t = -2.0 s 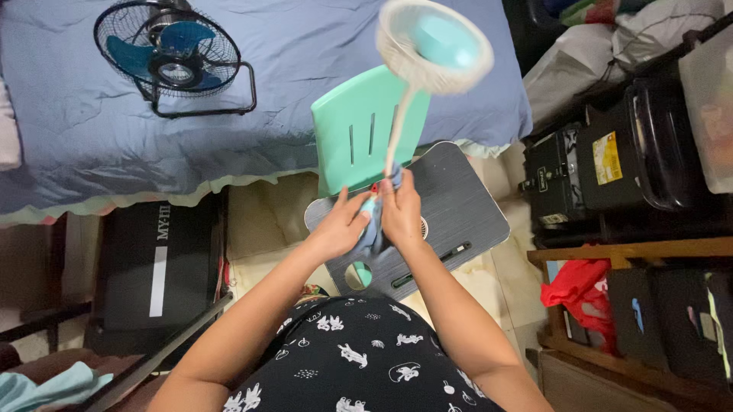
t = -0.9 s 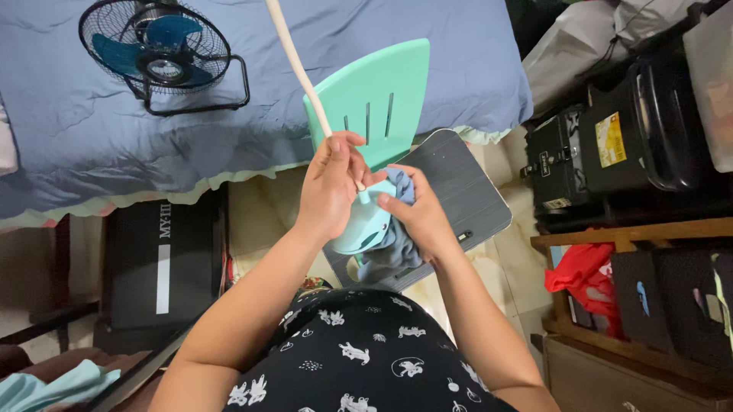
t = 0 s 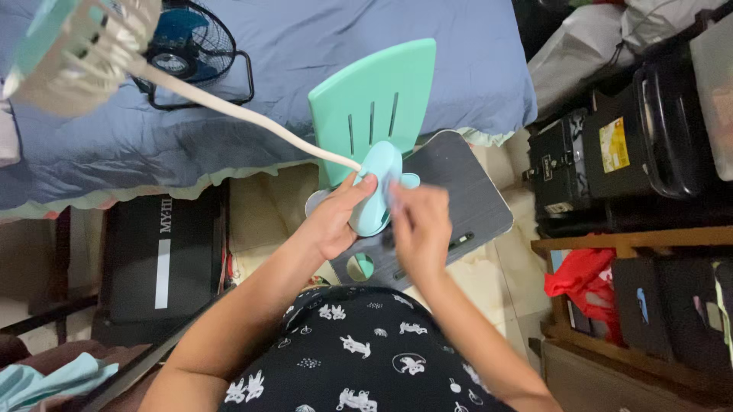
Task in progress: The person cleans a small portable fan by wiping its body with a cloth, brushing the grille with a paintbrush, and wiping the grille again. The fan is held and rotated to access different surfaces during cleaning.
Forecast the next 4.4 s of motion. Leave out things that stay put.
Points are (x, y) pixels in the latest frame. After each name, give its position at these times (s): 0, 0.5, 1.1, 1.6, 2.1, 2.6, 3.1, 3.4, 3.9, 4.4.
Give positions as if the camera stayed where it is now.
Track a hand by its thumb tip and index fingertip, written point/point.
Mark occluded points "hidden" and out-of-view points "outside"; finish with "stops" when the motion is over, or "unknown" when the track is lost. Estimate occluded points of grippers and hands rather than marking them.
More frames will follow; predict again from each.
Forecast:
teal and white gooseneck clip fan: (252, 118) (344, 169) (295, 133) (329, 154) (311, 148) (291, 136) (308, 145) (288, 141) (240, 162) (267, 159)
blue cloth: (392, 200) (376, 208) (395, 196) (401, 192) (401, 202) (378, 241) (372, 255) (371, 242) (391, 250) (411, 223)
left hand: (369, 174)/(382, 163) (382, 184)/(376, 160) (374, 180)/(381, 169) (379, 168)/(368, 148) (377, 173)/(373, 151) (368, 178)/(371, 163) (378, 181)/(376, 163) (370, 177)/(371, 156) (368, 194)/(375, 166) (372, 222)/(379, 187)
right hand: (394, 207)/(390, 186) (385, 211)/(383, 201) (400, 194)/(402, 190) (378, 201)/(409, 177) (394, 205)/(405, 184) (395, 197)/(397, 173) (401, 183)/(405, 157) (388, 215)/(393, 183) (408, 188)/(408, 162) (442, 193)/(428, 189)

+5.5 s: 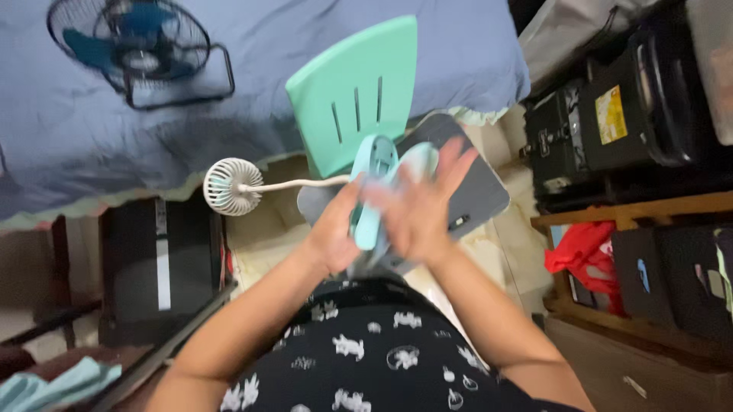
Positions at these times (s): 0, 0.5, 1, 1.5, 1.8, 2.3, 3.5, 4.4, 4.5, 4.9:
teal and white gooseneck clip fan: (298, 183) (280, 184) (288, 181) (289, 180) (292, 176) (292, 176) (329, 138) (380, 182) stops
blue cloth: (384, 223) (399, 189) (393, 197) (404, 182) (398, 235) (414, 153) (370, 254) (409, 157) (411, 142) (415, 128)
left hand: (360, 173)/(385, 177) (371, 169)/(395, 173) (370, 166)/(400, 167) (369, 163)/(398, 160) (366, 159)/(395, 160) (360, 155)/(389, 150) (360, 200)/(402, 187) (357, 185)/(374, 183) (350, 180)/(371, 173) (360, 184)/(373, 185)
right hand: (383, 208)/(364, 189) (391, 198)/(394, 162) (401, 195)/(396, 174) (398, 201)/(395, 201) (407, 174)/(410, 159) (420, 159)/(459, 102) (419, 203)/(424, 171) (422, 147)/(440, 81) (415, 154)/(429, 89) (421, 151)/(433, 92)

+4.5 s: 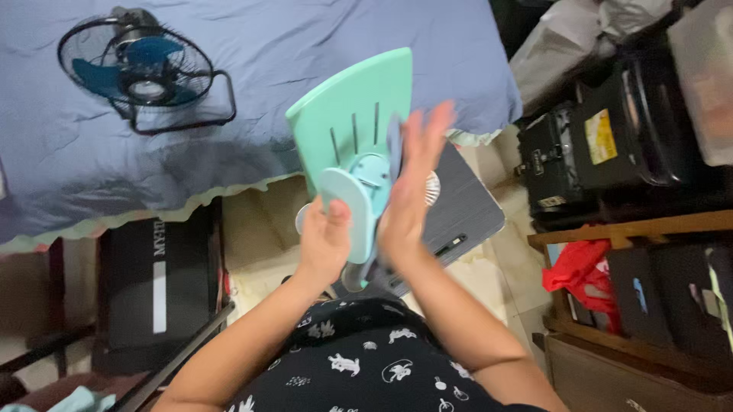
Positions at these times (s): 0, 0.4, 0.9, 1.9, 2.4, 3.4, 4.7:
teal and white gooseneck clip fan: (362, 200) (365, 204) (358, 195) (384, 175) (379, 170) (378, 163) (392, 176)
blue cloth: (394, 172) (398, 158) (397, 176) (365, 202) (372, 218) (404, 247) (387, 164)
left hand: (338, 207)/(358, 199) (347, 211)/(361, 210) (346, 201)/(356, 181) (283, 218)/(319, 167) (273, 231)/(315, 163) (374, 194)/(389, 183) (386, 188)/(389, 207)
right hand: (398, 184)/(410, 123) (404, 181)/(414, 126) (394, 215)/(427, 141) (363, 243)/(375, 171) (375, 235)/(380, 174) (349, 250)/(353, 228) (400, 158)/(401, 149)

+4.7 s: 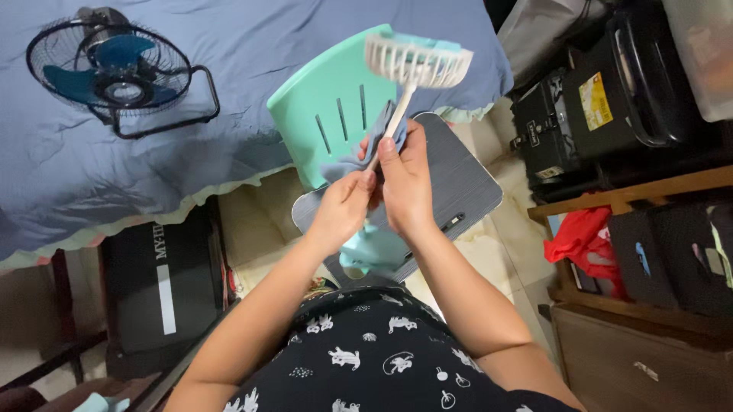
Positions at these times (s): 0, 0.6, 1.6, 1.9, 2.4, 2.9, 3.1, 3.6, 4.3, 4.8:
teal and white gooseneck clip fan: (377, 160) (371, 160) (365, 183) (361, 189) (378, 194) (346, 208) (343, 207) (347, 202) (363, 198) (363, 198)
blue cloth: (369, 149) (374, 181) (407, 227) (380, 225) (401, 241) (400, 235) (400, 235) (400, 235) (434, 196) (451, 166)
round white fan grille: (406, 208) (406, 208) (406, 208) (406, 208) (406, 208) (406, 208) (398, 209) (412, 220) (413, 186) (397, 185)
left hand: (372, 174)/(377, 193) (363, 135)/(379, 130) (361, 202)/(368, 190) (352, 204)/(357, 193) (377, 204)/(379, 199) (372, 212)/(377, 210) (372, 207)/(376, 205) (371, 204)/(380, 193) (384, 167)/(418, 174) (352, 160)/(409, 146)
right hand: (383, 141)/(383, 132) (378, 175)/(379, 170) (397, 189)/(399, 167) (384, 188)/(381, 181) (410, 218)/(416, 212) (397, 229)/(414, 200) (402, 216)/(409, 207) (425, 223)/(431, 221) (429, 186)/(434, 183) (451, 176)/(471, 168)

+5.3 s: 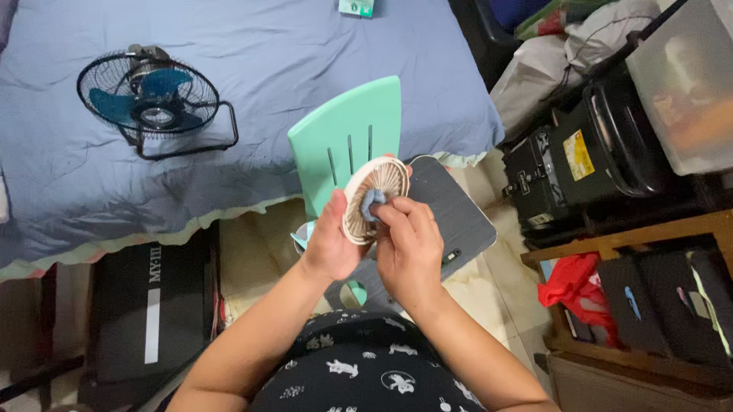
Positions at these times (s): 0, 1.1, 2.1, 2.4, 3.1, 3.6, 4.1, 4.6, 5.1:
blue cloth: (373, 206) (381, 245) (390, 285) stops
round white fan grille: (374, 199) (333, 193) (331, 191) (330, 176) (410, 168) (404, 179) (409, 186) (409, 189) (405, 191)
wooden paintbrush with red tip: (349, 231) (349, 231) (365, 252) (371, 257) (474, 220) (470, 230) (429, 257) (408, 274) (442, 254)
left hand: (331, 192)/(391, 164) (290, 188)/(341, 179) (305, 207)/(334, 203) (302, 194)/(332, 186) (357, 169)/(391, 127) (351, 163)/(386, 122) (350, 168)/(392, 122) (344, 171)/(387, 128) (344, 174)/(387, 136)
right hand: (383, 219)/(378, 207) (410, 223)/(401, 213) (355, 267)/(363, 263) (369, 264)/(376, 254) (458, 213)/(474, 213) (448, 223)/(457, 220) (423, 249)/(435, 247) (413, 264)/(424, 260) (418, 251)/(428, 247)

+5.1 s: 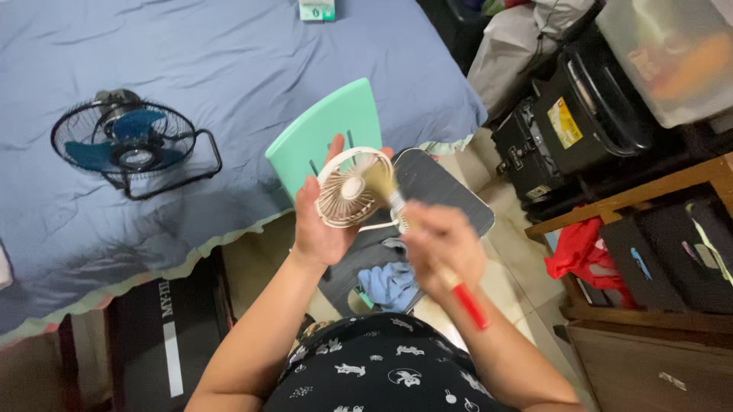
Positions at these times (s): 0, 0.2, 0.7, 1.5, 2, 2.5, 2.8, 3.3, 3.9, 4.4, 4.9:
round white fan grille: (353, 187) (366, 194) (343, 197) (347, 188) (347, 200) (338, 198) (330, 200) (316, 201) (311, 201) (306, 203) (301, 202)
wooden paintbrush with red tip: (418, 238) (383, 265) (401, 250) (409, 221) (413, 218) (422, 214) (414, 203) (377, 252) (355, 262) (357, 250) (364, 234)
left hand: (304, 178)/(345, 133) (323, 177)/(372, 151) (288, 176)/(352, 146) (298, 195)/(352, 147) (296, 198)/(351, 152) (294, 197)/(343, 152) (290, 200)/(337, 155) (264, 192)/(317, 153) (259, 195)/(318, 160) (256, 198)/(315, 161) (254, 195)/(308, 160)
right hand: (393, 240)/(400, 234) (362, 256)/(376, 253) (377, 255)/(389, 248) (420, 225)/(438, 219) (411, 206)/(422, 208) (431, 204)/(444, 203) (424, 200)/(439, 196) (368, 262)/(375, 253) (347, 282)/(350, 275) (347, 254)/(357, 245) (353, 242)/(362, 237)

